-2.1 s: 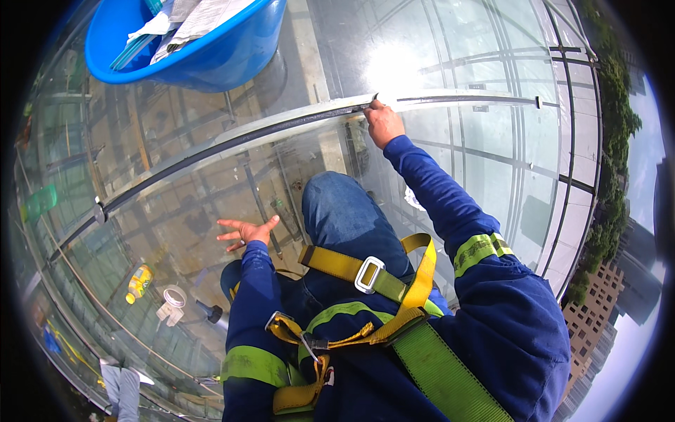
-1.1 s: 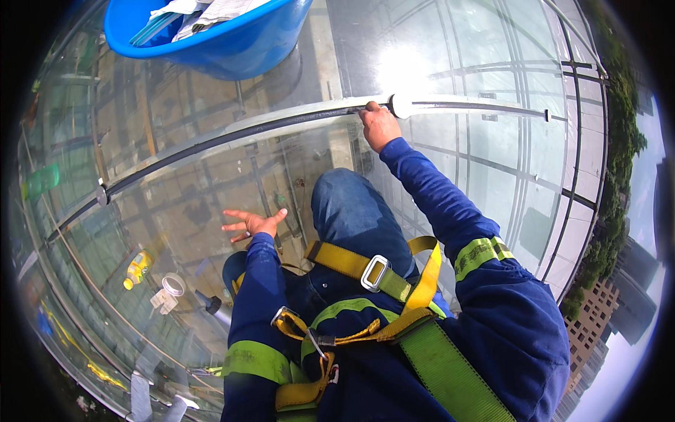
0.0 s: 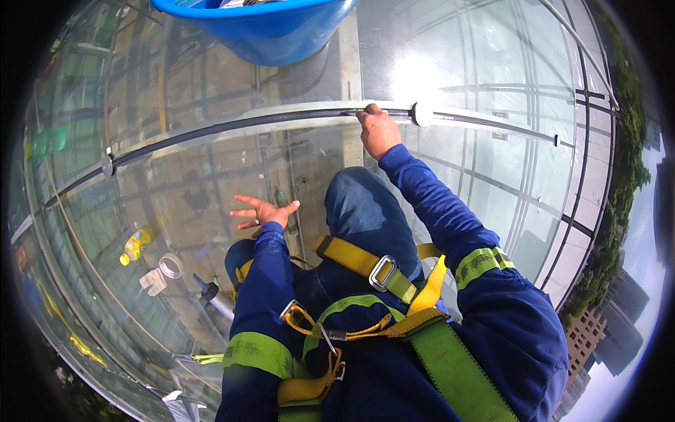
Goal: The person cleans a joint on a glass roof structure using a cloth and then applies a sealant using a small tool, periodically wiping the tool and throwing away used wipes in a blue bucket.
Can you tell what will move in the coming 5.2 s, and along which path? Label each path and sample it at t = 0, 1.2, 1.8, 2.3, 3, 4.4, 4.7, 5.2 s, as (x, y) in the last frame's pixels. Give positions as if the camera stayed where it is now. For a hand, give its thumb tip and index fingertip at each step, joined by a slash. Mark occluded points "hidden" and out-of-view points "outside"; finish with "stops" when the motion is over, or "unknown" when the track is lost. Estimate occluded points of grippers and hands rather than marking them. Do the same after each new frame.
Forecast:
flat metal spatula with rounded tip: (353, 112) (334, 113) (327, 112) (308, 114) (290, 115) (261, 117) (250, 120) (239, 120)
right hand: (366, 124)/(363, 122) (344, 127)/(341, 124) (336, 125)/(333, 121) (319, 124)/(316, 122) (300, 124)/(299, 122) (272, 124)/(264, 120) (260, 125)/(256, 123) (251, 125)/(246, 122)

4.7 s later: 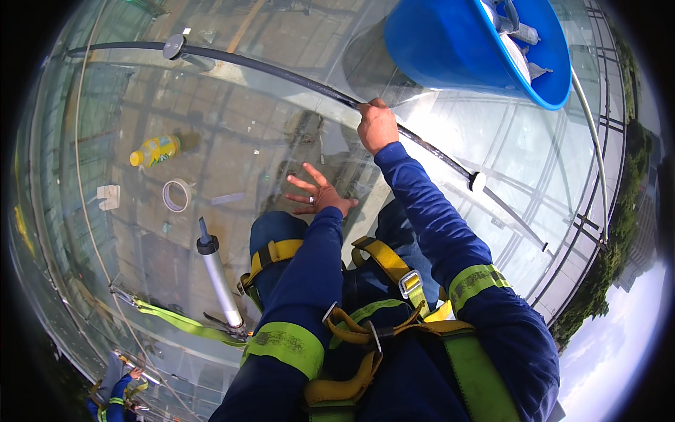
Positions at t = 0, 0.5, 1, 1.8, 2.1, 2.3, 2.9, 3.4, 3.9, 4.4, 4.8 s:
flat metal spatula with rounded tip: (358, 105) (347, 99) (333, 97) (316, 89) (308, 86) (303, 80) (290, 78) (274, 73) (265, 66) (253, 64) (243, 61)
left hand: (354, 200)/(302, 165) (356, 200)/(304, 166) (301, 168)/(247, 135) unknown
right hand: (365, 117)/(361, 112) (356, 110)/(351, 105) (346, 105)/(342, 100) (330, 97)/(325, 93) (321, 93)/(317, 89) (315, 89)/(310, 85) (301, 83)/(297, 80) (287, 77)/(285, 75) (276, 71)/(272, 66) (263, 65)/(262, 64) (253, 63)/(251, 61)

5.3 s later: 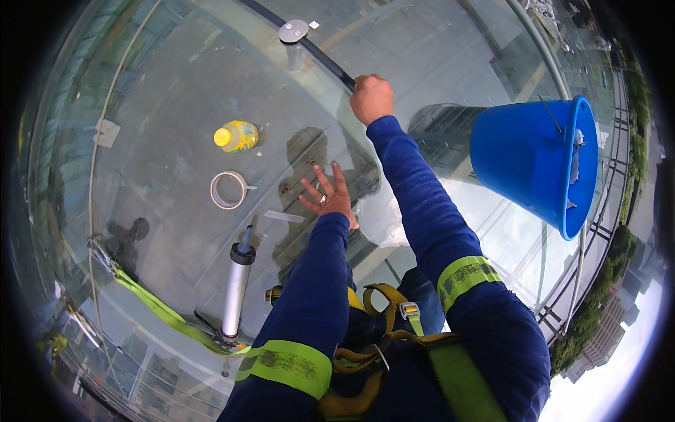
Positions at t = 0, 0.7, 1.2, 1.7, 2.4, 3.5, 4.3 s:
flat metal spatula with rounded tip: (350, 83) (335, 68) (330, 55) (322, 54) (319, 52) (500, 280) (505, 335)
right hand: (361, 89)/(358, 86) (346, 73)/(343, 70) (336, 61)/(334, 57) (330, 57)/(326, 54) (328, 57)/(325, 55) (494, 289)/(494, 282) (499, 340)/(498, 338)

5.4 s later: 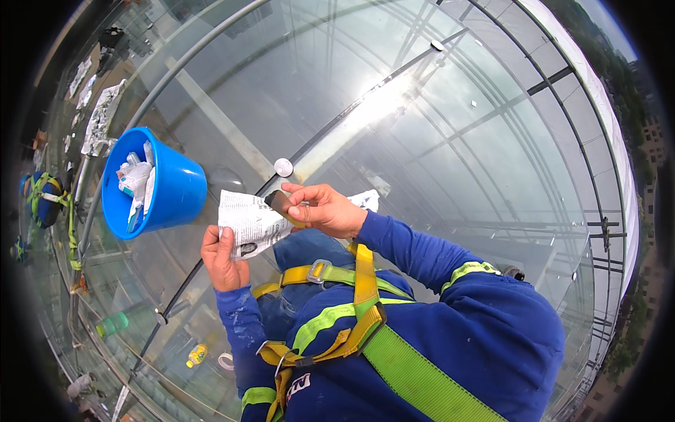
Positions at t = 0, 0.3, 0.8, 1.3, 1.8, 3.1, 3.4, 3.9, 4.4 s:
flat metal spatula with rounded tip: (285, 206) (323, 261) (345, 281) (342, 293) (315, 289) (246, 332) (248, 346) (251, 366) (222, 276)
piece of newspaper: (250, 223) (318, 271) (333, 300) (318, 297) (237, 314) (239, 335) (228, 333) (244, 350) (222, 340)
left hand: (222, 229)/(225, 230) (267, 283)/(283, 277) (344, 295)/(340, 280) (324, 297)/(320, 288) (245, 308)/(246, 301) (251, 341)/(242, 328) (239, 331)/(237, 325) (250, 348)/(248, 345) (228, 340)/(229, 336)
right hand: (293, 208)/(288, 207) (331, 262)/(327, 254) (349, 292)/(346, 291) (347, 297)/(350, 291) (329, 296)/(332, 289) (254, 322)/(240, 317) (248, 328)/(234, 321) (255, 343)/(217, 343) (241, 273)/(222, 251)

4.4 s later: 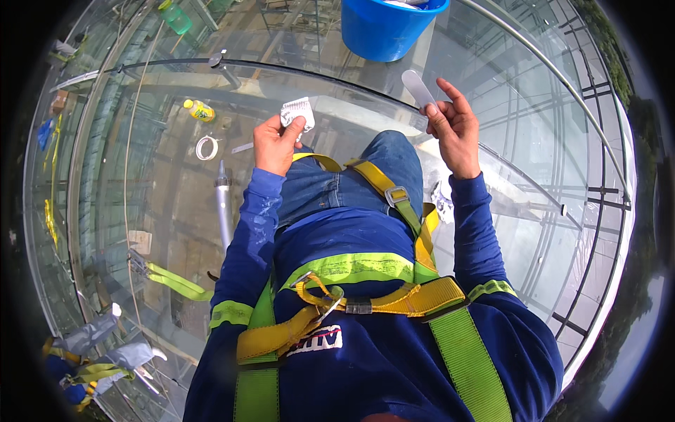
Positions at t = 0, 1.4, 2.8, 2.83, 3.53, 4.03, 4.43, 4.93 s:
flat metal spatula with rounded tip: (419, 91) (449, 191) (463, 187) (463, 187) hidden hidden hidden hidden
piece of newspaper: (297, 114) (293, 135) (386, 135) (379, 132) (242, 171) (244, 167) (245, 169) (234, 136)
thin translucent plastic strip: (242, 148) (242, 148) (242, 148) (242, 148) (242, 148) (242, 148) (227, 136) (239, 56)
left hand: (298, 122)/(298, 123) (293, 136)/(294, 136) (382, 133)/(384, 130) (380, 132)/(380, 128) (239, 171)/(241, 169) (240, 167)/(242, 166) (240, 168)/(243, 168) (230, 134)/(234, 136)
right hand: (426, 112)/(432, 87) (452, 193)/(455, 201) (390, 154)/(390, 139) (383, 152)/(385, 140) (250, 151)/(244, 146) (252, 155)/(249, 152) (252, 153)/(251, 151) (275, 87)/(269, 77)

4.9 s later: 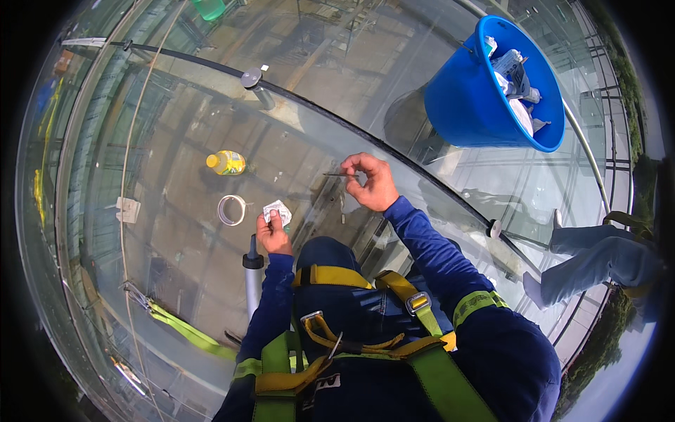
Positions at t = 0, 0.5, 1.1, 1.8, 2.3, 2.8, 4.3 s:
piece of newspaper: (277, 213) (307, 187) (310, 186) (309, 186) (305, 183) (304, 181) (364, 218)
thin translucent plastic strip: (339, 174) (329, 68) (271, 79) (284, 90) (339, 116) (387, 142) (482, 212)
left hand: (273, 211)/(276, 210) (305, 189)/(297, 187) (308, 188)/(299, 187) (307, 187)/(298, 186) (304, 184)/(294, 182) (304, 182)/(295, 181) (367, 213)/(354, 204)
right hand: (351, 180)/(345, 163) (341, 61)/(339, 62) (279, 78)/(274, 75) (291, 86)/(286, 87) (347, 113)/(340, 113) (395, 138)/(387, 141) (485, 210)/(481, 212)

